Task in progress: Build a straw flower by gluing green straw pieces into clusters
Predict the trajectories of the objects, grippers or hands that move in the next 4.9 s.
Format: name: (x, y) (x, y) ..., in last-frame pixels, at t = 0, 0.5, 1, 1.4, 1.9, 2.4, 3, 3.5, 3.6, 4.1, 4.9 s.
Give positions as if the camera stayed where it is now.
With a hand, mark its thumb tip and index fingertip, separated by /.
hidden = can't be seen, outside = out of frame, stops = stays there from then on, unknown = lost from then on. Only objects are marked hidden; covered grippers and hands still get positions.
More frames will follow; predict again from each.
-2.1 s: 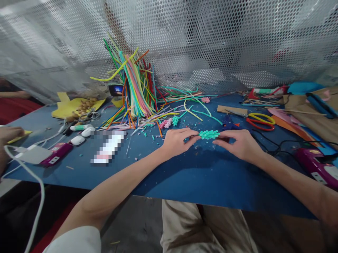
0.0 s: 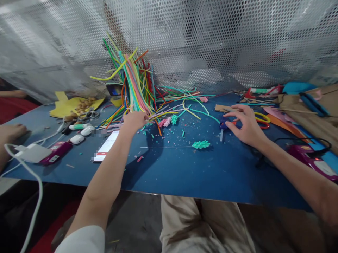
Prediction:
small green straw piece: hidden hidden hidden (202, 136) (203, 142) (209, 135) (209, 135) (209, 135) (209, 135) (209, 135) (209, 132)
right hand: (227, 123)/(225, 117) (227, 124)/(224, 117) (225, 125)/(222, 119) (208, 145)/(202, 137) (206, 143)/(206, 144) (214, 134)/(214, 136) (214, 134)/(213, 136) (213, 134)/(213, 137) (213, 135)/(213, 137) (213, 135)/(212, 137) (211, 134)/(210, 131)

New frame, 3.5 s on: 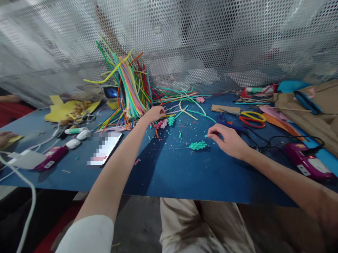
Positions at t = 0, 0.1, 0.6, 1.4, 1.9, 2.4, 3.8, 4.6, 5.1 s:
left hand: (165, 115)/(165, 115) (165, 115)/(165, 115) (165, 106)/(165, 104) (206, 139)/(205, 134) (198, 129)/(200, 125) (205, 136)/(204, 135) (207, 140)/(204, 134) (203, 135)/(202, 134) (205, 138)/(204, 138)
right hand: (209, 135)/(210, 137) (209, 136)/(210, 137) (209, 135)/(209, 138) (208, 135)/(207, 132) (210, 132)/(209, 128) (210, 135)/(210, 126) (210, 136)/(216, 127) (214, 131)/(211, 132) (210, 140)/(205, 136)

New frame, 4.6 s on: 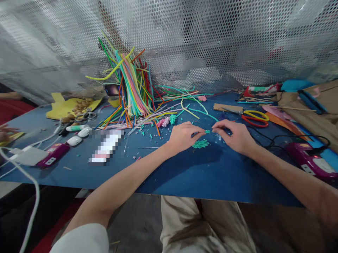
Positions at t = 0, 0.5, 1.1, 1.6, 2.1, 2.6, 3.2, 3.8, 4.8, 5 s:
blue hot glue gun: (227, 128) (227, 128) (227, 128) (227, 125) (235, 111) (236, 117) (232, 126) (230, 127) (232, 118) (230, 118)
small green straw piece: (208, 131) (209, 135) hidden hidden hidden (204, 126) (202, 125) (203, 126) (204, 126) (206, 132)
left hand: (205, 134)/(204, 133) (207, 137)/(206, 136) (201, 135)/(198, 135) (194, 129)/(192, 130) (197, 136)/(196, 136) (202, 127)/(203, 126) (201, 126)/(202, 127) (203, 128)/(203, 129) (202, 127)/(202, 128) (203, 131)/(202, 133)
right hand: (216, 129)/(213, 130) (212, 138)/(207, 135) (226, 123)/(223, 125) (230, 129)/(229, 122) (234, 119)/(238, 110) (231, 121)/(230, 129) (231, 128)/(230, 139) (230, 129)/(232, 140) (225, 124)/(231, 128) (230, 125)/(232, 118)

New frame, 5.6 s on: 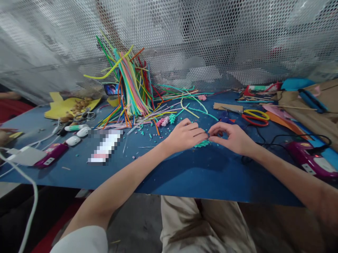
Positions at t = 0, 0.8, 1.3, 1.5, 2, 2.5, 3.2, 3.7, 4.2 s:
green flower cluster on a wire stem: (202, 144) (202, 144) (202, 144) (202, 143) (206, 139) stops
small green straw piece: (208, 136) (213, 135) (216, 133) (216, 133) (216, 137) hidden hidden hidden hidden
left hand: (206, 138)/(208, 140) (205, 135)/(204, 135) (197, 152)/(196, 141) (197, 148)/(196, 143) (198, 143)/(196, 140) (199, 143)/(197, 140) (198, 142)/(196, 139) (198, 141)/(196, 138) (198, 143)/(198, 140)
right hand: (210, 140)/(209, 135) (214, 135)/(210, 134) (220, 132)/(219, 132) (219, 133)/(219, 133) (219, 137)/(220, 137) (217, 140)/(218, 139) (219, 136)/(219, 136) (218, 138)/(220, 137) (217, 139)/(219, 139)

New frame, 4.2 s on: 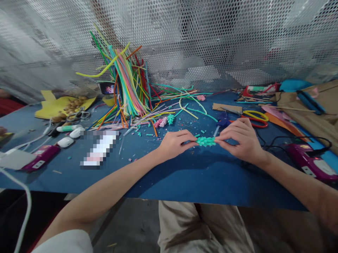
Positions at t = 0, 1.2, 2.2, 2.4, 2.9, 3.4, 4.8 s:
green flower cluster on a wire stem: (206, 141) (205, 140) (205, 139) (205, 139) (206, 143) (205, 145) (203, 131)
left hand: (198, 145)/(197, 142) (197, 143)/(195, 141) (196, 143)/(195, 141) (196, 143)/(195, 141) (196, 144)/(196, 142) (197, 145)/(196, 143) (191, 135)/(191, 133)
right hand: (217, 141)/(219, 141) (216, 144)/(210, 140) (219, 142)/(215, 139) (219, 141)/(215, 139) (220, 143)/(211, 141) (217, 149)/(212, 147) (219, 132)/(215, 134)

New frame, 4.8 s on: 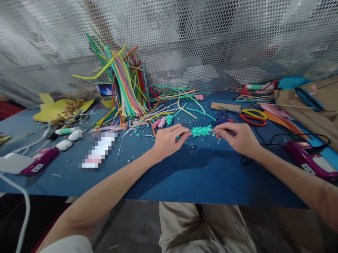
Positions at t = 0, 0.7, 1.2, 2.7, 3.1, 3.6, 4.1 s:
green flower cluster on a wire stem: (201, 131) (204, 135) (205, 137) (203, 142) (201, 155) stops
left hand: (189, 135)/(189, 133) (192, 138)/(192, 137) (193, 139)/(194, 138) (186, 140)/(190, 138) (185, 144)/(188, 144) (165, 118)/(167, 116) (149, 105)/(148, 105)
right hand: (217, 131)/(213, 134) (217, 137)/(213, 135) (218, 140)/(214, 140) (218, 145)/(212, 145) (218, 146)/(220, 148) (219, 144)/(211, 144) (218, 149)/(225, 147)

